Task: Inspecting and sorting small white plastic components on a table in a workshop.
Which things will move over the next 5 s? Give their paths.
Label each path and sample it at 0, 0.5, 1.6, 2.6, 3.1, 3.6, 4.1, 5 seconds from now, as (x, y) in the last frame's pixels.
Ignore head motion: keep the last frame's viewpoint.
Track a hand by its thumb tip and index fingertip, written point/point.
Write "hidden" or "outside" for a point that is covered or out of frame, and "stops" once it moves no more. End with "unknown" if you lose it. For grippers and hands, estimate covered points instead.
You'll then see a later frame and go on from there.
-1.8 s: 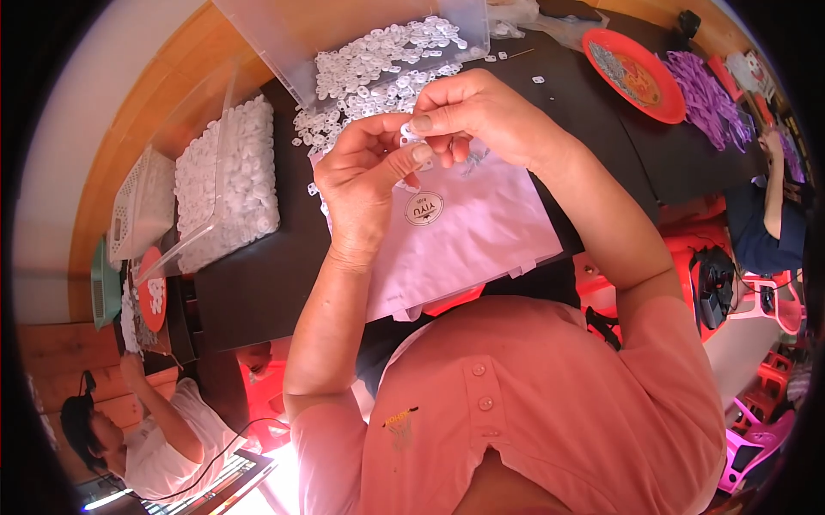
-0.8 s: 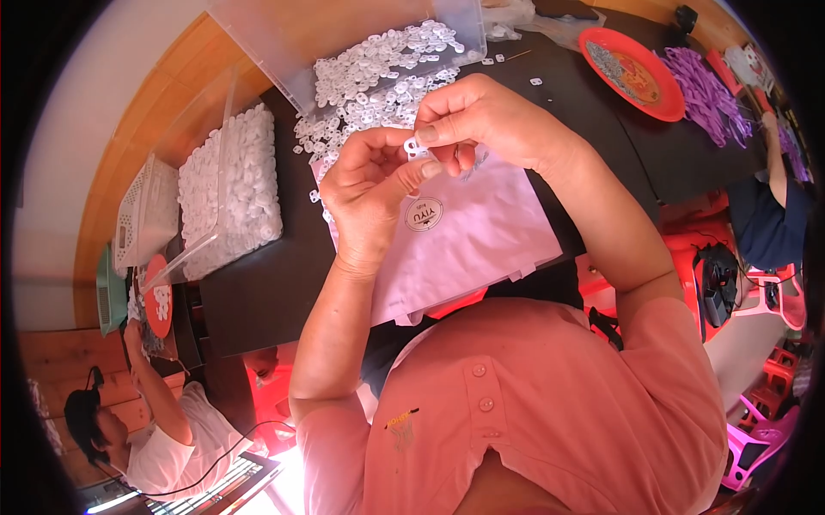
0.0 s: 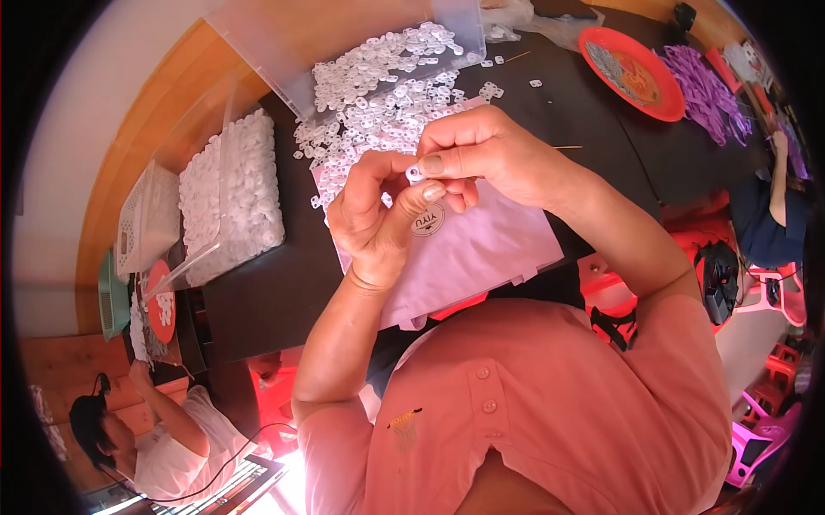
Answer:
left hand: (440, 181)/(409, 163) (445, 193)/(419, 175) (455, 184)/(456, 179) (432, 176)/(430, 174) (436, 175)/(433, 175) (427, 172)/(434, 174) (432, 173)/(437, 174) (420, 172)/(428, 174)
right hand: (423, 160)/(436, 182) (431, 173)/(444, 194) (463, 96)/(460, 116) (450, 137)/(455, 139) (449, 160)/(454, 162) (453, 167)/(458, 168) (453, 155)/(449, 152) (441, 162)/(442, 157)

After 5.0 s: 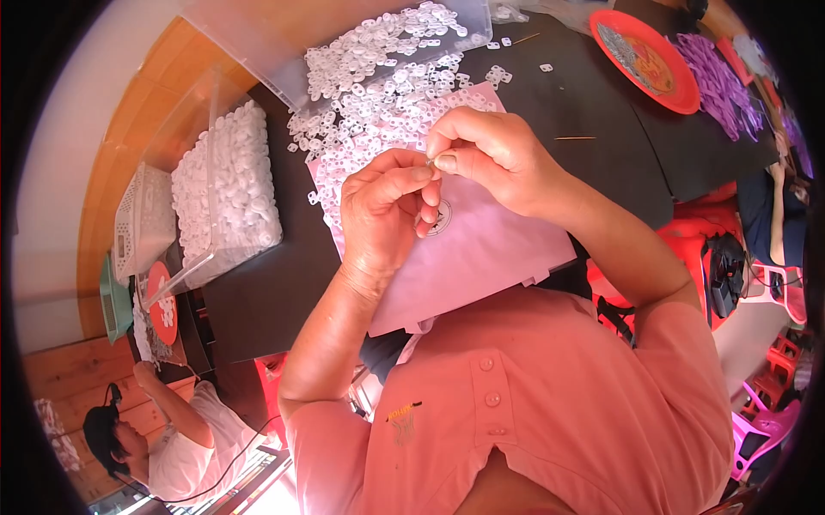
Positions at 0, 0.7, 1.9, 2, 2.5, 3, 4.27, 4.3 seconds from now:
left hand: (422, 168)/(430, 169) (425, 168)/(430, 167) (432, 175)/(432, 168) (433, 173)/(435, 167) (440, 160)/(444, 156) (440, 159)/(442, 156) (434, 123)/(441, 130) (433, 120)/(440, 128)
right hand: (445, 157)/(446, 152) (450, 154)/(440, 144) (482, 146)/(475, 144) (478, 128)/(471, 127) (473, 108)/(465, 108) (474, 108)/(464, 108) (463, 120)/(453, 114) (463, 120)/(454, 114)

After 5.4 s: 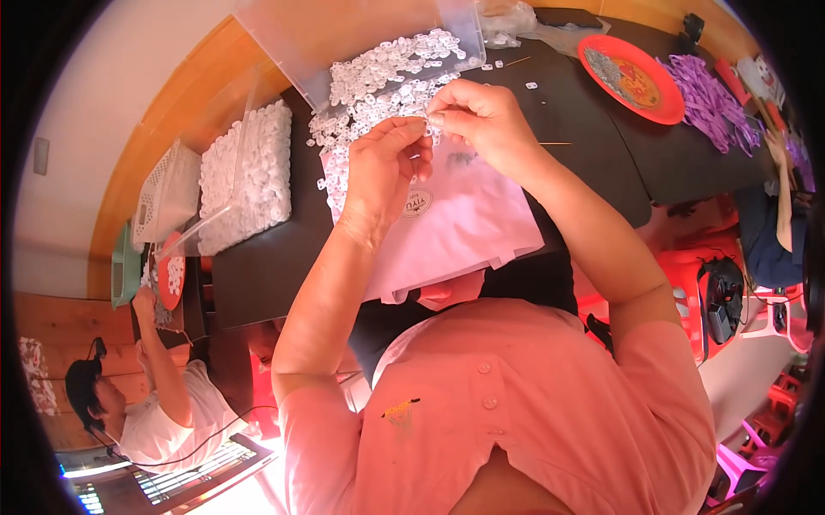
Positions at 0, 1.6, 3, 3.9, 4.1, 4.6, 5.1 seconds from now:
left hand: (415, 123)/(425, 126) (407, 137)/(407, 134) (401, 150)/(406, 146) (406, 139)/(407, 146) (400, 141)/(402, 147) (411, 152)/(414, 156) (368, 138)/(374, 145)
right hand: (437, 117)/(435, 118) (433, 128)/(431, 126) (432, 137)/(429, 135) (428, 134)/(425, 131) (425, 133)/(422, 127) (425, 149)/(425, 145) (424, 80)/(417, 80)

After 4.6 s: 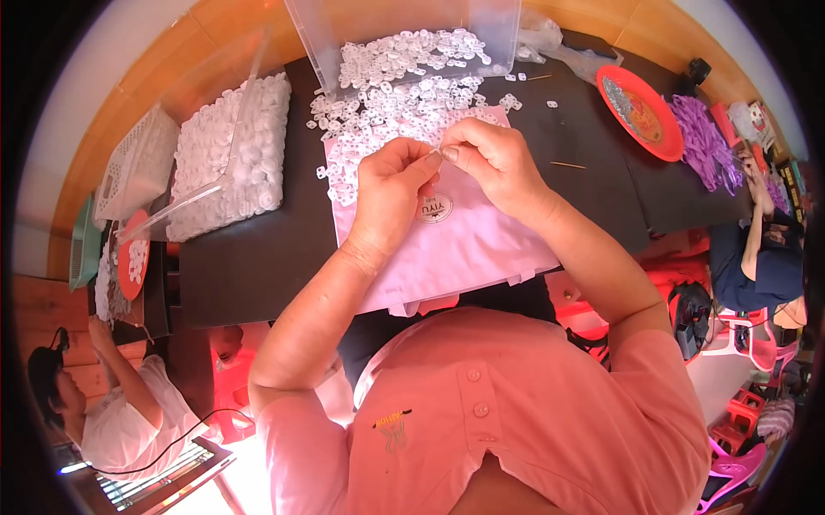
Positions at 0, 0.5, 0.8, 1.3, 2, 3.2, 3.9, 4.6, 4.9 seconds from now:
small white plastic buckle piece: hidden hidden hidden (442, 101) (434, 124) (426, 129) (429, 134) (424, 137) (423, 146)
left hand: (434, 153)/(434, 157) (387, 130)/(391, 138) (378, 127)/(383, 133) (386, 127)/(390, 135) (409, 140)/(409, 142) (418, 141)/(419, 146) (427, 149)/(422, 141) (419, 152)/(415, 141) (419, 158)/(411, 139)
right hand: (451, 151)/(452, 147) (443, 78)/(434, 77) (438, 85)/(430, 83) (447, 100)/(445, 103) (439, 119)/(439, 129) (434, 127)/(434, 137) (437, 126)/(436, 141) (431, 135)/(433, 142) (433, 142)/(438, 153)

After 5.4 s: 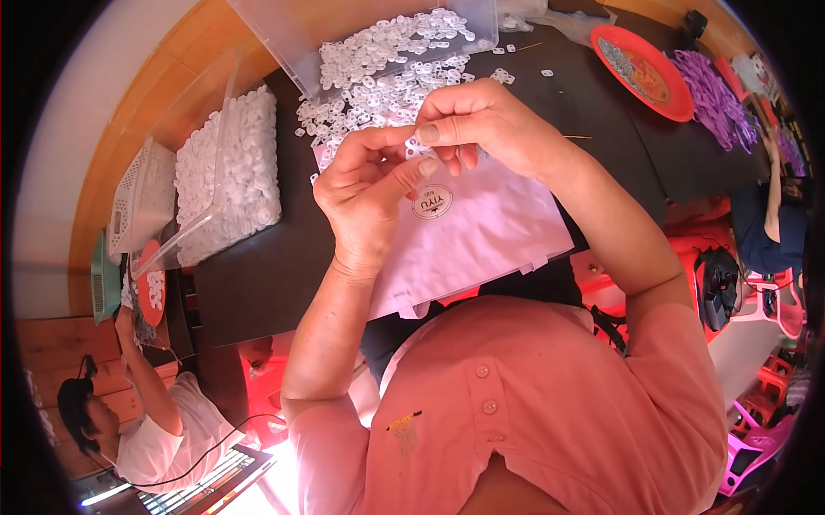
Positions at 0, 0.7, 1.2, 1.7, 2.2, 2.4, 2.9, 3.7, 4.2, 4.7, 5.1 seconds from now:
small white plastic buckle piece: (414, 144) (420, 145) (416, 157) (415, 161) (409, 172) (411, 172) (412, 156) hidden hidden hidden hidden
left hand: (424, 163)/(409, 134) (433, 162)/(414, 132) (434, 172)/(411, 150) (442, 183)/(414, 151) (441, 189)/(410, 162) (444, 192)/(412, 164) (434, 170)/(407, 146) outside (519, 458)/(548, 441) (417, 148)/(422, 138) (426, 150)/(431, 139)
right hand: (419, 134)/(428, 149) (426, 137)/(434, 150) (421, 145)/(431, 165) (422, 150)/(432, 166) (419, 160)/(430, 175) (419, 162)/(430, 176) (425, 137)/(427, 155) (450, 79)/(447, 95) (454, 67)/(447, 85) (462, 63)/(459, 86) (458, 67)/(457, 88)

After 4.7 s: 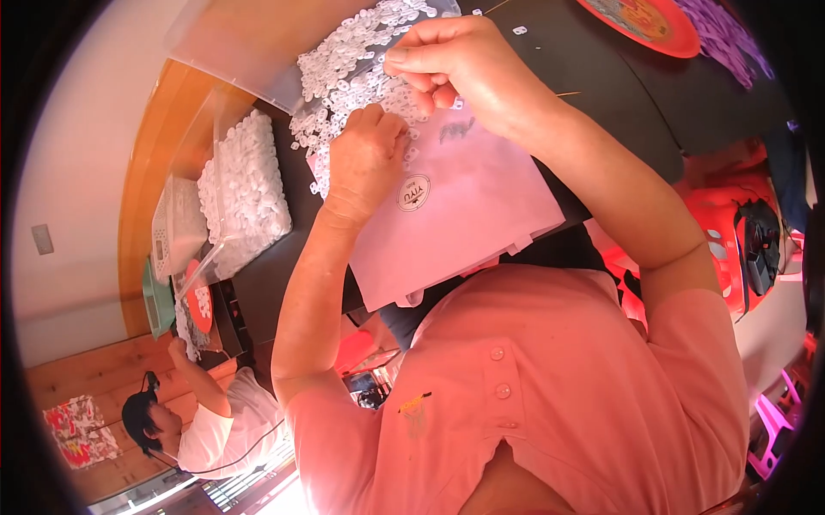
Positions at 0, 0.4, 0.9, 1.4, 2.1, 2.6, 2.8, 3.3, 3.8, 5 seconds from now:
left hand: (401, 139)/(403, 129) (410, 140)/(411, 127) (402, 146)/(406, 133) (436, 146)/(432, 143) (420, 142)/(422, 135) (434, 146)/(427, 146) (433, 147)/(426, 145) (421, 145)/(422, 137) (435, 140)/(438, 130) (441, 138)/(438, 130)
right hand: (393, 58)/(400, 80) (390, 63)/(399, 83) (441, 90)/(447, 88) (426, 83)/(433, 78) (420, 83)/(427, 82) (420, 88)/(426, 82) (427, 89)/(427, 85) (422, 82)/(428, 81) (416, 84)/(426, 80) (411, 82)/(426, 80)

